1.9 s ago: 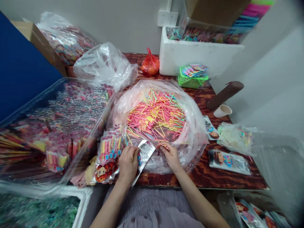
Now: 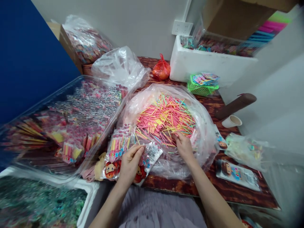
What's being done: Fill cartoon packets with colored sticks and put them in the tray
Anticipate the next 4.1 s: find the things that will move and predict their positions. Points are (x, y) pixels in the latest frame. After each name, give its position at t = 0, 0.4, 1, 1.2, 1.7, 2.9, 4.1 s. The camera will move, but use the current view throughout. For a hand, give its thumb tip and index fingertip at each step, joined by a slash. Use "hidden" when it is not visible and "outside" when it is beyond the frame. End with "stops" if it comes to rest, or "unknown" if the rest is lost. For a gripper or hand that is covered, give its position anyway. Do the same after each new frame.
cartoon packet: (142, 163) (149, 160) (147, 164) (144, 167) (130, 177) (119, 149) hidden
stack of filled cartoon packets: (116, 153) (116, 153) (116, 153) (116, 153) (116, 153) (117, 152) (108, 158)
small bunch of colored sticks: (175, 136) (170, 132) (155, 144) (148, 159) (132, 171) (119, 149) hidden
left hand: (144, 149)/(146, 148) (152, 152)/(154, 155) (149, 154)/(151, 152) (146, 154)/(147, 152) (135, 164)/(134, 151) (123, 154)/(109, 141) unknown
right hand: (174, 135)/(170, 136) (175, 125)/(171, 127) (151, 145)/(151, 134) (152, 145)/(147, 143) (132, 154)/(130, 161) (129, 132)/(127, 133) (126, 149)/(117, 147)

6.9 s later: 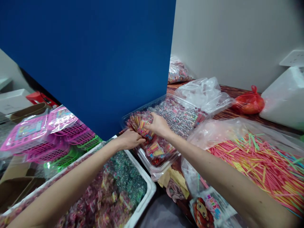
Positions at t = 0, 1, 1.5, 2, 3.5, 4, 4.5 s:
stack of filled cartoon packets: (142, 125) (146, 134) (143, 135) (144, 138) (154, 134) stops
left hand: (145, 140)/(140, 146) (142, 137)/(142, 137) (134, 131)/(136, 133) unknown
right hand: (145, 126)/(148, 116) (145, 131)/(151, 127) (145, 135)/(143, 134) (144, 140)/(140, 140) (179, 171)/(174, 167) (242, 159)/(235, 158) (229, 148)/(226, 146)

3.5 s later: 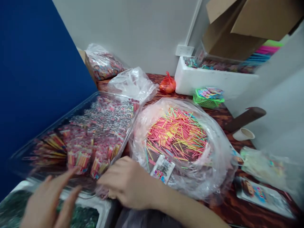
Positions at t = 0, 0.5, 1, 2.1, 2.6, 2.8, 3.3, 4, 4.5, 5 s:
cartoon packet: hidden hidden hidden hidden hidden hidden hidden (164, 173) (161, 175) (157, 177)
small bunch of colored sticks: hidden hidden hidden (174, 129) (181, 149) (182, 151) (187, 143) (185, 160) stops
right hand: (108, 184)/(103, 182) (168, 131)/(165, 132) (161, 125)/(160, 124) (172, 133)/(172, 134) (180, 149)/(180, 150) (179, 150)/(179, 152) (186, 146)/(184, 147) (184, 159)/(181, 160) stops

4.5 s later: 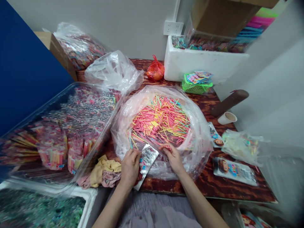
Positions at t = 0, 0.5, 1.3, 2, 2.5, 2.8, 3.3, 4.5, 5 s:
cartoon packet: (142, 163) (136, 166) (131, 167) (135, 167) (139, 166) (142, 164) (132, 169) (53, 162) hidden
small bunch of colored sticks: (165, 148) (165, 148) (166, 148) (168, 135) (160, 133) (152, 141) (135, 158) (51, 161) hidden
left hand: (141, 154)/(143, 156) (136, 151)/(137, 153) (132, 147)/(130, 151) (136, 151)/(139, 152) (141, 154)/(145, 155) (141, 155)/(144, 155) (134, 156)/(136, 154) (66, 171)/(69, 179) (109, 185)/(114, 179)
right hand: (164, 148)/(161, 149) (164, 148)/(161, 149) (164, 148)/(161, 149) (169, 140)/(164, 139) (159, 129)/(158, 128) (151, 137)/(149, 138) (141, 147)/(138, 144) (62, 162)/(64, 157) (157, 151)/(154, 149)

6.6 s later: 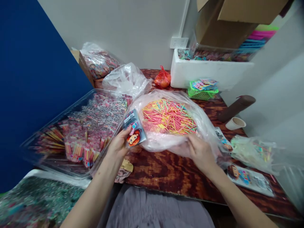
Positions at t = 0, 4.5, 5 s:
stack of empty cartoon packets: (133, 129) (141, 120) (130, 143)
large plastic bag of colored sticks: (170, 122) (175, 135) (173, 134)
left hand: (133, 128)/(134, 126) (143, 118)/(142, 118) (132, 142)/(132, 139)
right hand: (189, 142)/(185, 143) (172, 148)/(171, 141) (143, 177)/(142, 162)

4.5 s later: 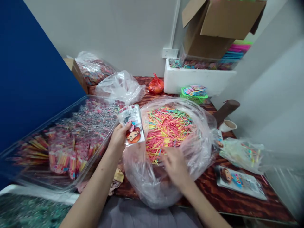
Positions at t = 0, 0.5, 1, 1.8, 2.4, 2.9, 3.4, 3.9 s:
stack of empty cartoon packets: (133, 125) (121, 150) (121, 148) (128, 145) (140, 147) (128, 151) (166, 174) (161, 176)
large plastic bag of colored sticks: (167, 140) (165, 139) (165, 138) (167, 136) (174, 136) (170, 136) stops
left hand: (134, 123)/(133, 123) (123, 148)/(123, 146) (122, 147)/(121, 145) (130, 142)/(128, 141) (142, 144)/(140, 143) (131, 148)/(130, 144) unknown
right hand: (164, 153)/(163, 146) (134, 186)/(133, 170) (161, 171)/(158, 165) (181, 144)/(185, 136) (189, 144)/(192, 137) (183, 157)/(181, 146) (182, 160)/(180, 156) (171, 161)/(169, 154)

